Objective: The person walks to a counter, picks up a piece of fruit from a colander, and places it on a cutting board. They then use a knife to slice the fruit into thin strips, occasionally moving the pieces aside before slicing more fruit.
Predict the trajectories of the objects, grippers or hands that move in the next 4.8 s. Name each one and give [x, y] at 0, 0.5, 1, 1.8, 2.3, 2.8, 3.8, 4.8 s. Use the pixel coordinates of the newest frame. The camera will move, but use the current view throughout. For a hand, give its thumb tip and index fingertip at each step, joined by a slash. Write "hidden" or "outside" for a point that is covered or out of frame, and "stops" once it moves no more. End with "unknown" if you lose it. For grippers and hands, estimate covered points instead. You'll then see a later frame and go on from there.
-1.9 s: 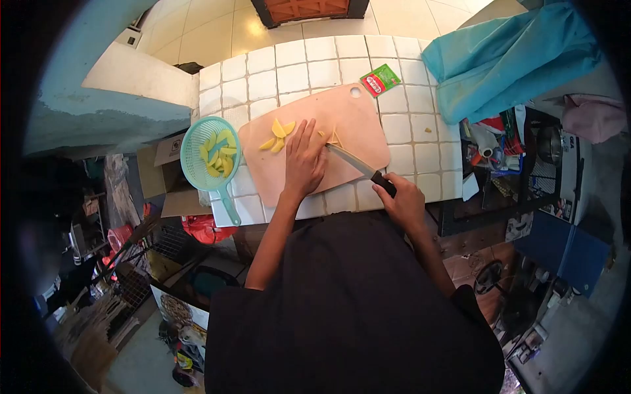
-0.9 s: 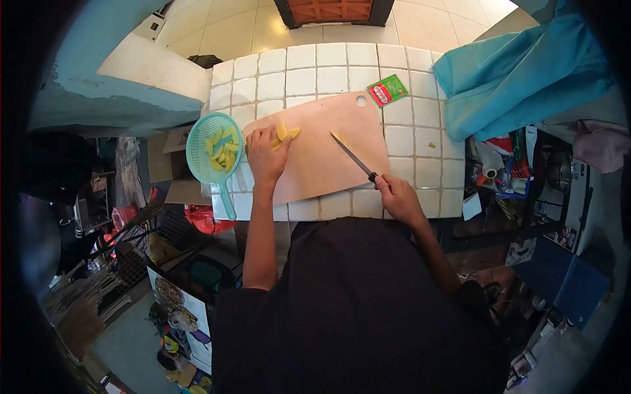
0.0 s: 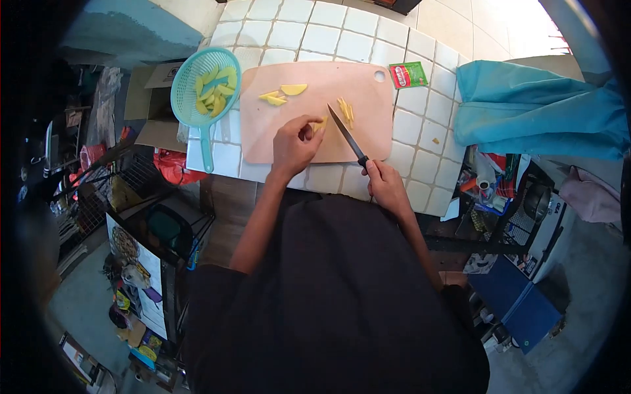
left hand: [320, 131]/[316, 124] [324, 134]/[322, 114] [327, 131]/[321, 112] [328, 131]/[321, 113] [327, 131]/[321, 114] [328, 131]/[321, 112] [325, 135]/[338, 109] [325, 131]/[322, 118]
right hand: [369, 162]/[366, 176] [368, 161]/[366, 171] [355, 165]/[356, 169] [353, 165]/[356, 170] [347, 157]/[352, 163] [365, 169]/[365, 177] [364, 170]/[374, 166] [353, 166]/[356, 170]

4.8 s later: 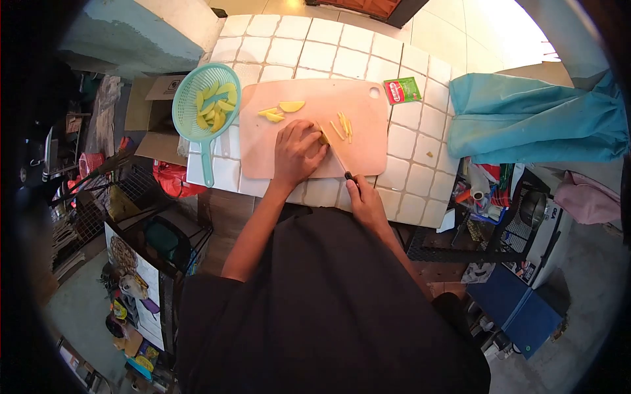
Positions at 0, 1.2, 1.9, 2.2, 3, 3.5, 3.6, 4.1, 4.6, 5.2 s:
black-handled kitchen knife: [341, 164] [344, 166] [352, 163] [356, 161] [340, 166] [341, 164] [341, 163] [349, 168] [344, 169] [342, 167]
left hand: [322, 147]/[319, 135] [323, 147]/[322, 136] [329, 148]/[331, 126] [321, 144]/[319, 124] [322, 148]/[319, 135] stops
right hand: [349, 181]/[352, 185] [353, 185]/[356, 189] [356, 184]/[368, 184] [359, 181]/[364, 182] [346, 181]/[349, 186] [347, 181]/[353, 186] [347, 180]/[354, 185] [356, 186]/[360, 192] [350, 184]/[354, 190] [348, 184]/[355, 188]

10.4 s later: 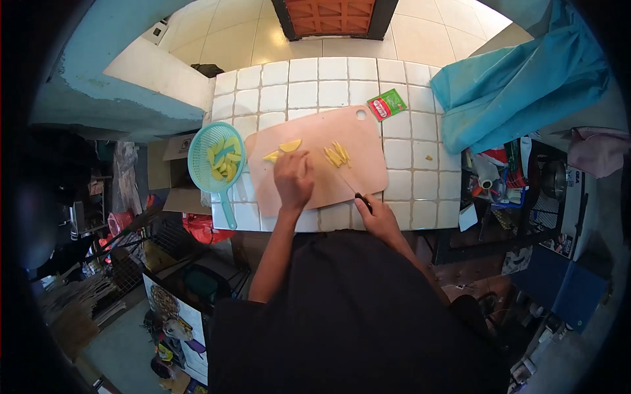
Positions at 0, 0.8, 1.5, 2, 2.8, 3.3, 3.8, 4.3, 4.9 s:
yellow fruit wedge: [273, 159] [273, 159] [278, 161] [289, 172] [309, 177] [310, 176] [312, 168] stops
left hand: [311, 161]/[308, 150] [309, 168]/[317, 147] [284, 165]/[279, 159] [298, 170]/[297, 167] [313, 180]/[308, 166] [317, 183]/[308, 170] [322, 175]/[312, 162] stops

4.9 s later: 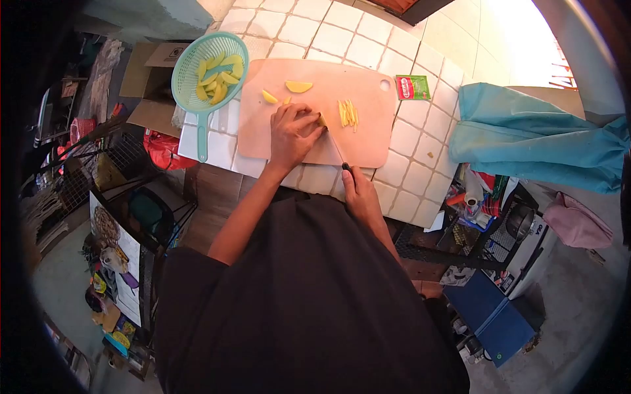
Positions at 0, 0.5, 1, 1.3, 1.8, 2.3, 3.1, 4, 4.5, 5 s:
black-handled kitchen knife: [338, 152] [336, 151] [334, 146] [341, 154] [343, 147] [351, 148] [342, 150] stops
left hand: [320, 130]/[318, 118] [320, 130]/[318, 118] [319, 129]/[318, 117] [320, 129]/[318, 116] [320, 127]/[317, 108] [321, 128]/[323, 101] [320, 129]/[317, 111] [321, 130]/[317, 116] stops
right hand: [346, 171]/[348, 178] [343, 171]/[347, 177] [339, 166]/[345, 172] [350, 174]/[352, 180] [349, 171]/[358, 171] [354, 171]/[361, 175] [348, 168]/[348, 177] stops

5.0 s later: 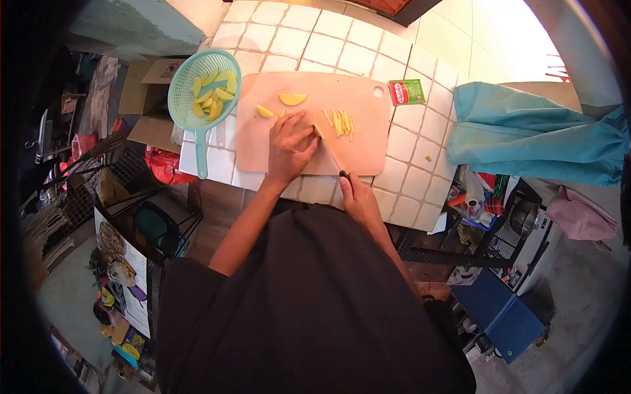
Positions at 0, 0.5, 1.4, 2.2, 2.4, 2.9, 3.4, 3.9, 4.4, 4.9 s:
left hand: [314, 140]/[312, 129] [314, 140]/[312, 129] [323, 142]/[327, 124] [314, 139]/[310, 128] [314, 140]/[311, 129] [314, 140]/[312, 128] [316, 141]/[312, 129] [315, 144]/[316, 126] [311, 139]/[309, 124] [313, 140]/[310, 129]
right hand: [341, 179]/[347, 183] [338, 172]/[343, 178] [351, 179]/[361, 181] [339, 176]/[341, 182] [339, 177]/[341, 182] [337, 175]/[342, 180] [349, 184]/[351, 188] [349, 187]/[359, 189] [352, 181]/[352, 184] [342, 179]/[343, 186]

